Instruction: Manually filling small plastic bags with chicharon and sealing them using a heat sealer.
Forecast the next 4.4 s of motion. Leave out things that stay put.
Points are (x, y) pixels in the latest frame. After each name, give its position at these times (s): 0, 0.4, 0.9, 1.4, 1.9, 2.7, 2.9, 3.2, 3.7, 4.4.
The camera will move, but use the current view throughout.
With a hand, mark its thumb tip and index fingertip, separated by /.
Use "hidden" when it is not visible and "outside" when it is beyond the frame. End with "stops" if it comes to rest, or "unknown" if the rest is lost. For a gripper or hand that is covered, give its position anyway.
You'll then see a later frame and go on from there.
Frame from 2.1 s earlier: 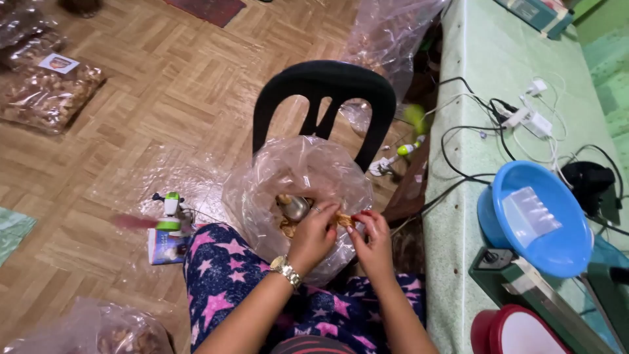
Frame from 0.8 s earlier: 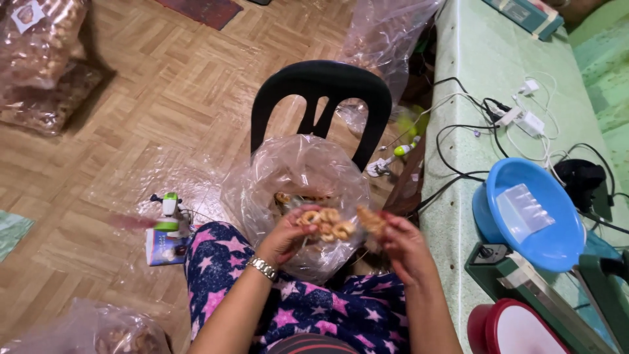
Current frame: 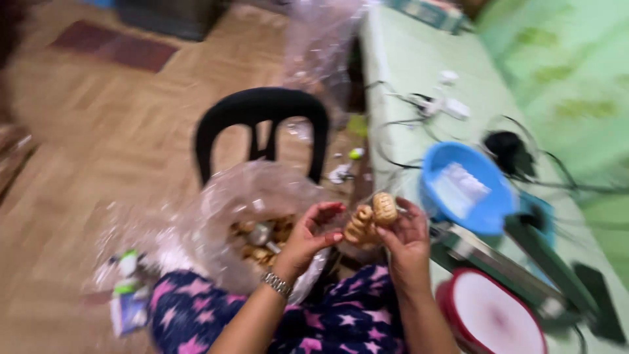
small clear plastic bag of chicharon: (368, 220) (535, 277) (590, 285) (564, 286) (567, 296) (475, 256) (465, 258) (496, 300) (489, 303) (490, 294)
dark green heat sealer: (501, 270) (501, 270) (501, 270) (501, 270) (501, 270) (501, 270) (501, 270) (501, 270) (501, 270) (514, 256)
piece of chicharon: (384, 207) (533, 264) (590, 280) hidden hidden hidden hidden hidden hidden hidden
left hand: (345, 237)/(340, 207) (533, 277)/(529, 236) (597, 315)/(590, 263) (577, 275)/(582, 261) (573, 274)/(593, 273) (433, 214)/(431, 217) (432, 211)/(426, 214) (483, 242)/(480, 238) (481, 234)/(482, 235) (555, 215)/(526, 210)
right hand: (376, 230)/(401, 201) (568, 306)/(582, 280) (611, 333)/(603, 306) (577, 307)/(586, 295) (599, 298)/(601, 292) (486, 205)/(491, 206) (477, 206)/(477, 205) (531, 260)/(517, 253) (514, 257)/(512, 259) (519, 238)/(516, 236)

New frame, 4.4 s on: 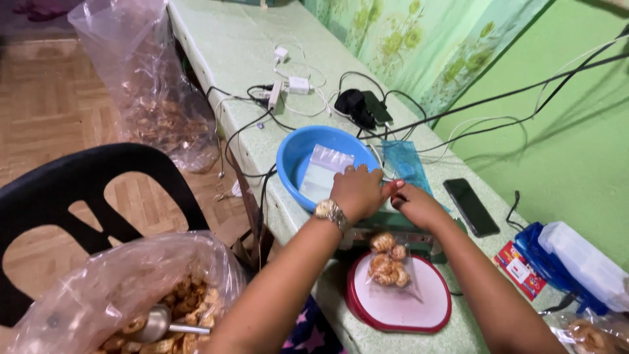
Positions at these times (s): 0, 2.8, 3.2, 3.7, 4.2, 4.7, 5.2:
small clear plastic bag of chicharon: hidden (332, 181) (298, 191) outside outside outside outside
metal scoop: (152, 324) (152, 324) (152, 324) (162, 317) (170, 312) (188, 292) (214, 317)
left hand: (397, 180)/(379, 178) (327, 190)/(342, 176) (269, 194)/(275, 172) outside outside outside outside
right hand: (390, 200)/(388, 197) (601, 284)/(574, 273) (423, 284)/(424, 257) (208, 332)/(204, 324) (207, 301)/(199, 297) (204, 272)/(207, 275) (239, 289)/(243, 289)

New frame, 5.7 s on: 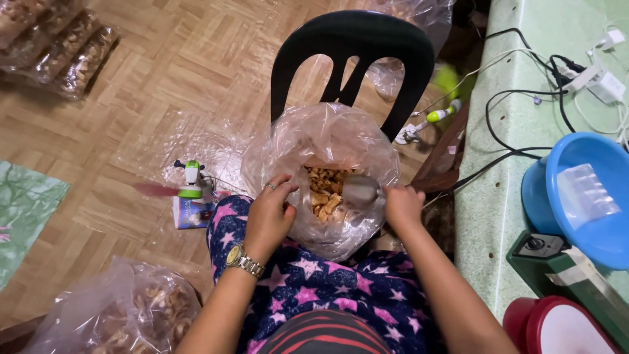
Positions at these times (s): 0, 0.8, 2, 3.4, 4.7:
metal scoop: (361, 190) (353, 203) (342, 206) (328, 198) (360, 203)
piece of chicharon: hidden hidden hidden (325, 181) (361, 191)
left hand: (289, 207)/(297, 190) (285, 208)/(294, 190) (293, 199)/(302, 181) (281, 195)/(287, 172) (349, 176)/(347, 173)
right hand: (390, 199)/(383, 196) (380, 205)/(376, 204) (363, 217)/(360, 210) (342, 216)/(344, 206) (366, 227)/(370, 217)

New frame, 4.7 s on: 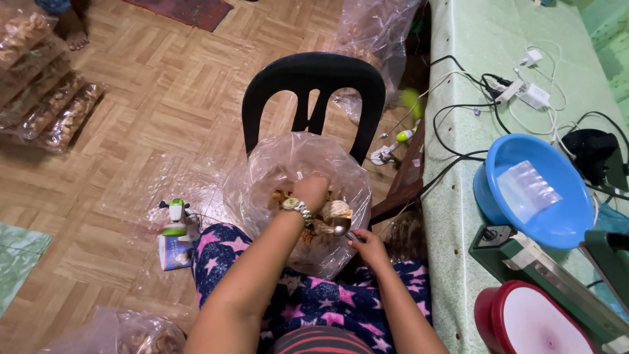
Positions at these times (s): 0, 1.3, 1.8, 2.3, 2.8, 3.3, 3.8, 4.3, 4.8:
small clear plastic bag of chicharon: hidden (291, 202) (332, 213) (338, 224) (336, 226) (329, 222) (320, 220) (310, 209) (300, 201)
metal scoop: (338, 220) (318, 225) stops
piece of chicharon: (339, 208) (325, 206) (346, 210) (341, 223) (330, 222) (320, 222) (316, 219) (296, 207) (292, 204)
left hand: (322, 194)/(321, 192) (286, 205)/(293, 189) (327, 222)/(330, 202) (331, 232)/(338, 211) (330, 227)/(344, 211) (324, 196)/(320, 180) (308, 224)/(306, 206) (289, 213)/(288, 202) (282, 211)/(285, 200)
right hand: (348, 243)/(350, 233) (333, 212)/(337, 203) (351, 227)/(360, 204) (343, 235)/(347, 211) (333, 246)/(331, 236) (341, 228)/(338, 228) (345, 235)/(338, 227) (354, 211)/(359, 193) (303, 230)/(312, 228)

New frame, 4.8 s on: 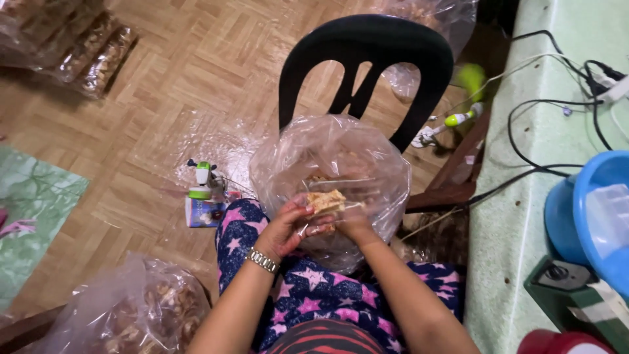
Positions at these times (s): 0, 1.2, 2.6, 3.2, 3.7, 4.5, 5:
small clear plastic bag of chicharon: (334, 200) (349, 210) (344, 223) (332, 192) (336, 185) (337, 191) (353, 215)
piece of chicharon: hidden (408, 209) (347, 215) (329, 185) (327, 177) (329, 182) hidden
piece of chicharon: hidden hidden hidden hidden hidden (371, 191) (395, 220)
left hand: (314, 209)/(317, 196) (325, 216)/(323, 202) (332, 239)/(332, 213) (318, 199)/(322, 181) (319, 193)/(323, 174) (320, 196)/(326, 178) (328, 217)/(338, 197)
right hand: (329, 219)/(339, 217) (405, 216)/(420, 208) (356, 225)/(365, 216) (354, 206)/(354, 197) (326, 199)/(327, 199) (376, 198)/(384, 191) (395, 230)/(401, 215)

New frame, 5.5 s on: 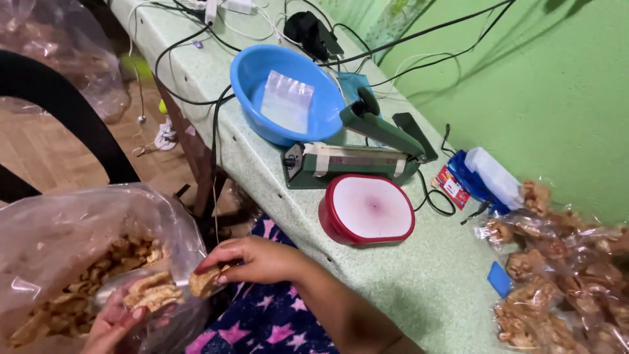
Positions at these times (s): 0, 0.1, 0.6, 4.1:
small clear plastic bag of chicharon: (152, 291) (151, 292) (147, 288) (116, 295)
piece of chicharon: (204, 280) (199, 283) (174, 276) (140, 277)
left hand: (143, 310)/(150, 281) (141, 308)/(149, 281) (126, 314)/(134, 282) (86, 331)/(98, 289)
right hand: (221, 279)/(198, 268) (221, 279)/(195, 270) (209, 263)/(200, 253) (129, 313)/(130, 291)

